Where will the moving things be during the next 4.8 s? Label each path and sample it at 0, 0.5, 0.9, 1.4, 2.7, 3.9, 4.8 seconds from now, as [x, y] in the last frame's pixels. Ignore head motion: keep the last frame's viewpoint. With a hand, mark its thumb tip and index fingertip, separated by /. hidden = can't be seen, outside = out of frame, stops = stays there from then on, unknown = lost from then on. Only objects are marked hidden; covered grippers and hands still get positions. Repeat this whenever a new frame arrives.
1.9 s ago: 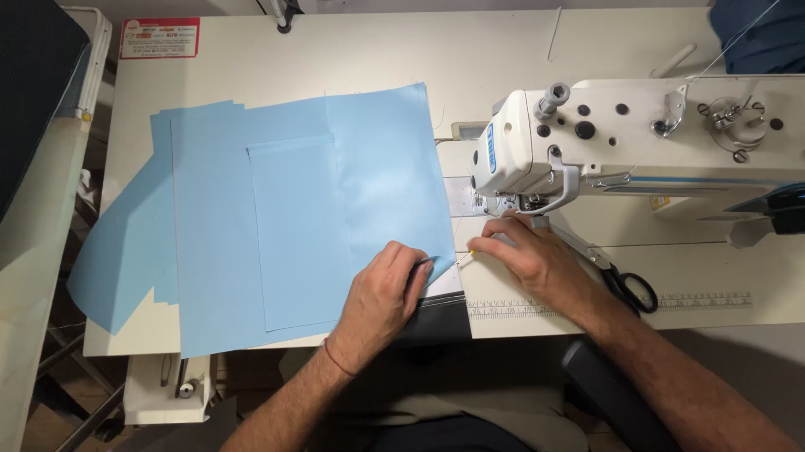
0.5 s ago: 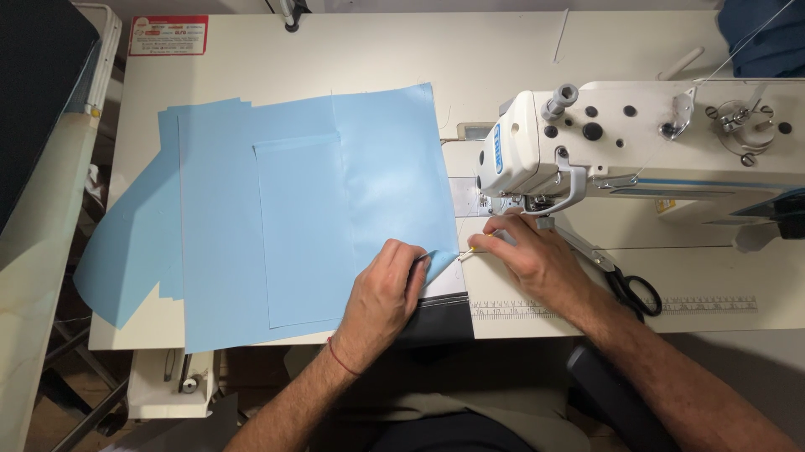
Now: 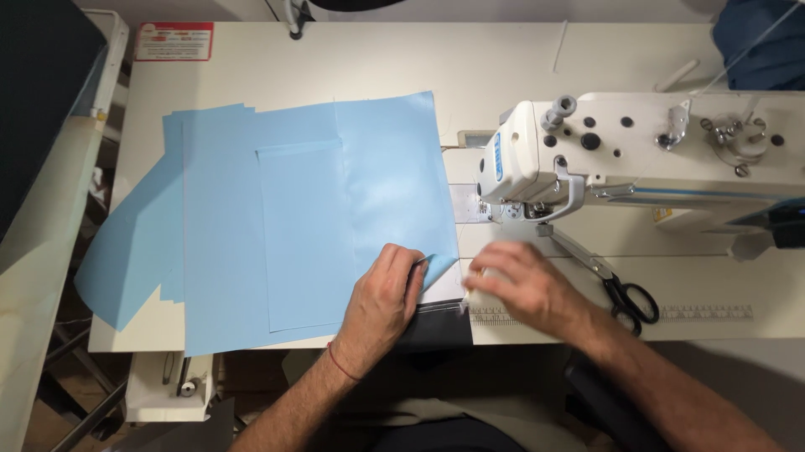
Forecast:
light blue sewn fabric panel with pocket and white-black backing: [322, 223] [314, 223] [311, 222] [305, 218] [309, 216] [319, 200] [315, 201]
yellow-handled seam ripper: [467, 291] [451, 321] [460, 272] [458, 253] [460, 252] [451, 255] [459, 247]
left hand: [421, 266]/[423, 264] [444, 270]/[443, 238] [432, 266]/[427, 261] [427, 260]/[430, 254] [424, 270]/[427, 276] [435, 292]/[430, 249] [434, 295]/[426, 244]
right hand: [484, 281]/[465, 280] [457, 312]/[441, 309] [472, 278]/[458, 269] [478, 252]/[461, 245] [480, 250]/[461, 244] [473, 251]/[456, 246] [480, 245]/[462, 236]

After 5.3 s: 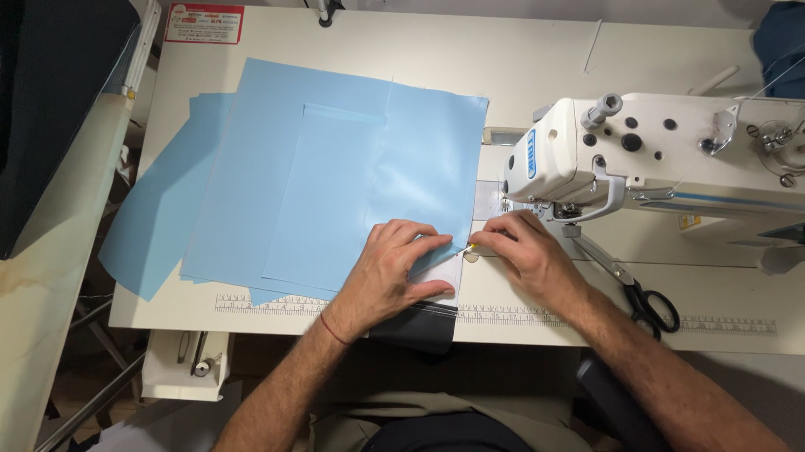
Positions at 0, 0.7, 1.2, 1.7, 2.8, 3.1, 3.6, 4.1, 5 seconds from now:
light blue sewn fabric panel with pocket and white-black backing: [341, 192] [341, 197] [339, 190] [334, 186] [336, 184] [335, 185] [331, 193] [342, 219] [345, 212]
yellow-handled seam ripper: [469, 247] [474, 296] [471, 301] [481, 240] [468, 241] [479, 248] [478, 258] [495, 253] [500, 232]
left hand: [452, 292]/[448, 240] [440, 264]/[438, 241] [438, 234]/[434, 232] [438, 227]/[432, 227] [437, 226]/[432, 224] [430, 223]/[427, 223] [428, 221]/[421, 224] [431, 225]/[423, 236] [451, 245]/[443, 253]
right hand: [491, 245]/[473, 236] [478, 289]/[471, 287] [476, 294]/[468, 291] [496, 241]/[483, 233] [485, 241]/[472, 235] [490, 248]/[476, 242] [485, 266]/[477, 253] [510, 255]/[499, 247] [519, 222]/[506, 229]

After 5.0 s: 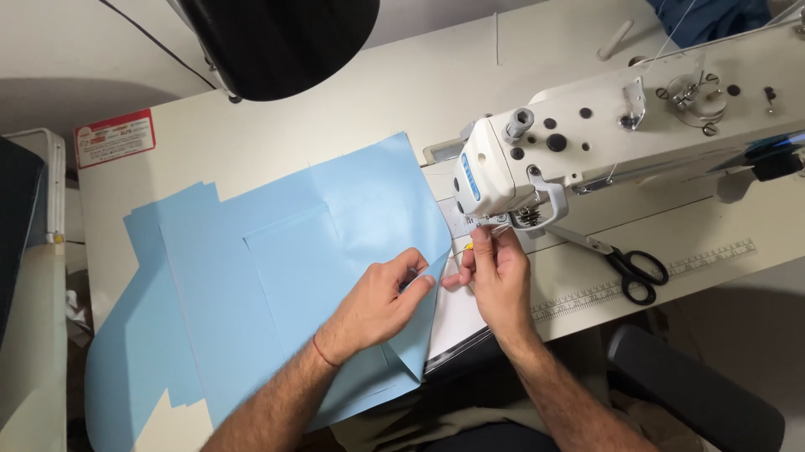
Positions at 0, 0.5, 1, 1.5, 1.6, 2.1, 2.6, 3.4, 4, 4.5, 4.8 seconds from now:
light blue sewn fabric panel with pocket and white-black backing: [312, 284] [310, 280] [308, 281] [308, 282] [307, 283] [306, 282] [308, 284] [310, 286] [318, 321] [298, 323] [296, 316]
yellow-handled seam ripper: [469, 247] [469, 242] [454, 255] [467, 239] [465, 239] [463, 240] [469, 251] [460, 265] [450, 264] [430, 268] [429, 269]
left hand: [426, 278]/[421, 288] [430, 284]/[421, 291] [427, 280]/[420, 290] [418, 279]/[414, 290] [420, 280]/[414, 291] [421, 282]/[415, 293] [421, 288]/[416, 283] [423, 253]/[409, 270] [408, 258]/[407, 280] [400, 257]/[396, 271] [396, 255]/[393, 270]
right hand: [484, 233]/[474, 242] [477, 221]/[469, 235] [454, 231]/[456, 250] [478, 221]/[472, 233] [476, 221]/[472, 233] [473, 219]/[469, 231] [479, 234]/[470, 253] [464, 277]/[454, 265] [449, 278]/[453, 263] [430, 285]/[434, 275] [429, 286]/[432, 279]

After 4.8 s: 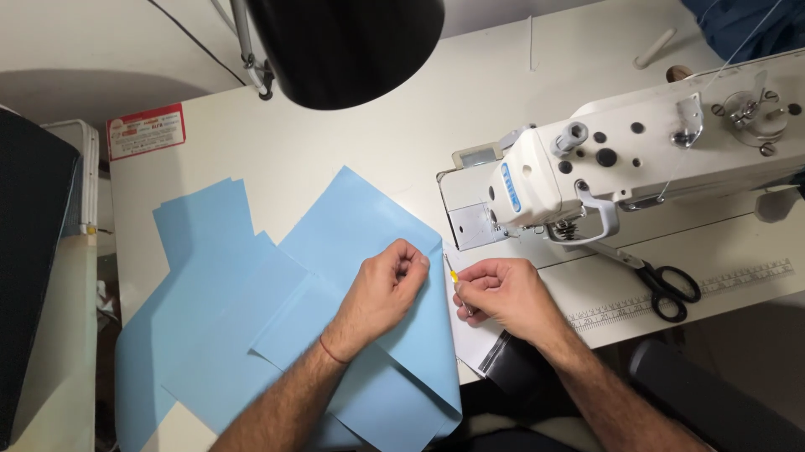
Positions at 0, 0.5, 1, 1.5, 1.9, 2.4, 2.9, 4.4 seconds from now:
yellow-handled seam ripper: [454, 275] [452, 274] [452, 272] [455, 262] [461, 251] [442, 269] [443, 269] [435, 262]
left hand: [423, 260]/[419, 275] [422, 260]/[419, 275] [423, 263]/[420, 278] [417, 264]/[414, 277] [441, 262]/[425, 268] [421, 255]/[416, 271] [419, 258]/[415, 275] [410, 257]/[408, 278]
right hand: [455, 292]/[456, 285] [452, 291]/[456, 283] [451, 288]/[454, 281] [453, 276]/[452, 270] [462, 259]/[462, 253] [441, 286]/[448, 275] [444, 285]/[449, 278] [437, 275]/[441, 267]

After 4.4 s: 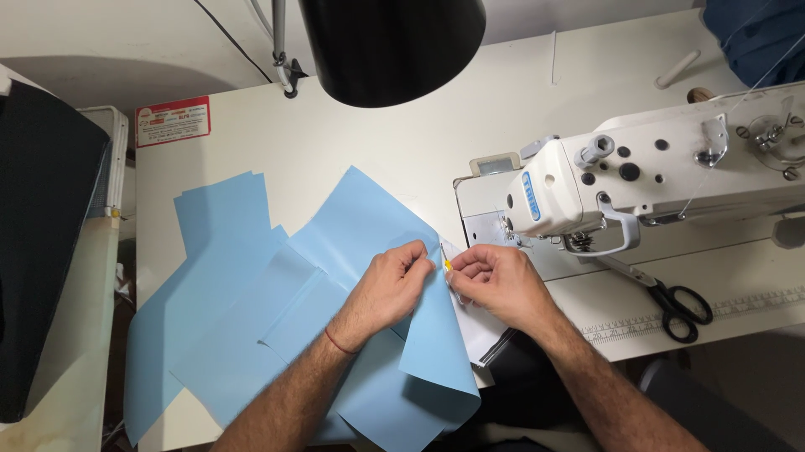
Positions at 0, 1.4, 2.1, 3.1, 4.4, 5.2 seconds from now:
yellow-handled seam ripper: [448, 266] [451, 245] [450, 267] [448, 266] [460, 259] [451, 267]
left hand: [423, 259]/[421, 280] [429, 250]/[424, 255] stops
right hand: [449, 279]/[453, 272] [451, 256]/[457, 248] [451, 280]/[458, 275] [452, 280]/[456, 271] [466, 267]/[467, 258] [451, 269]/[455, 264]

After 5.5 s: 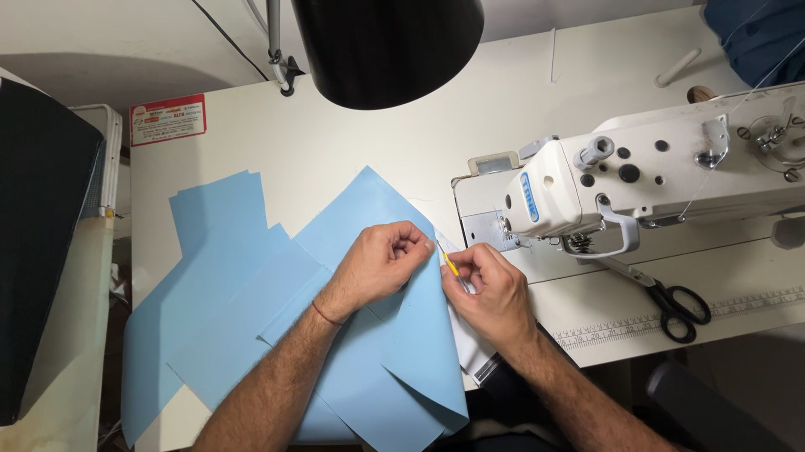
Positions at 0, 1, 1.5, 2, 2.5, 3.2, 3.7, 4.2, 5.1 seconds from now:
light blue sewn fabric panel with pocket and white-black backing: [335, 311] [333, 310] [339, 310] [350, 299] [339, 292] stops
yellow-handled seam ripper: [452, 266] [446, 262] [461, 263] [472, 258] [478, 268] [472, 266] [474, 263] [473, 253] [467, 252]
left hand: [426, 247]/[426, 255] [415, 244]/[416, 254] [443, 251]/[421, 251] [459, 245]/[452, 254] [451, 244]/[446, 257] [457, 244]/[452, 258] [452, 244]/[445, 244] [451, 238]/[451, 239] [445, 238]/[447, 239]
right hand: [448, 269]/[453, 262] [445, 265]/[450, 260] [458, 267]/[467, 260] [468, 266]/[472, 254] [474, 279]/[480, 270] [466, 277]/[476, 269] [470, 276]/[477, 264] [471, 270]/[474, 253] [464, 266]/[469, 260]

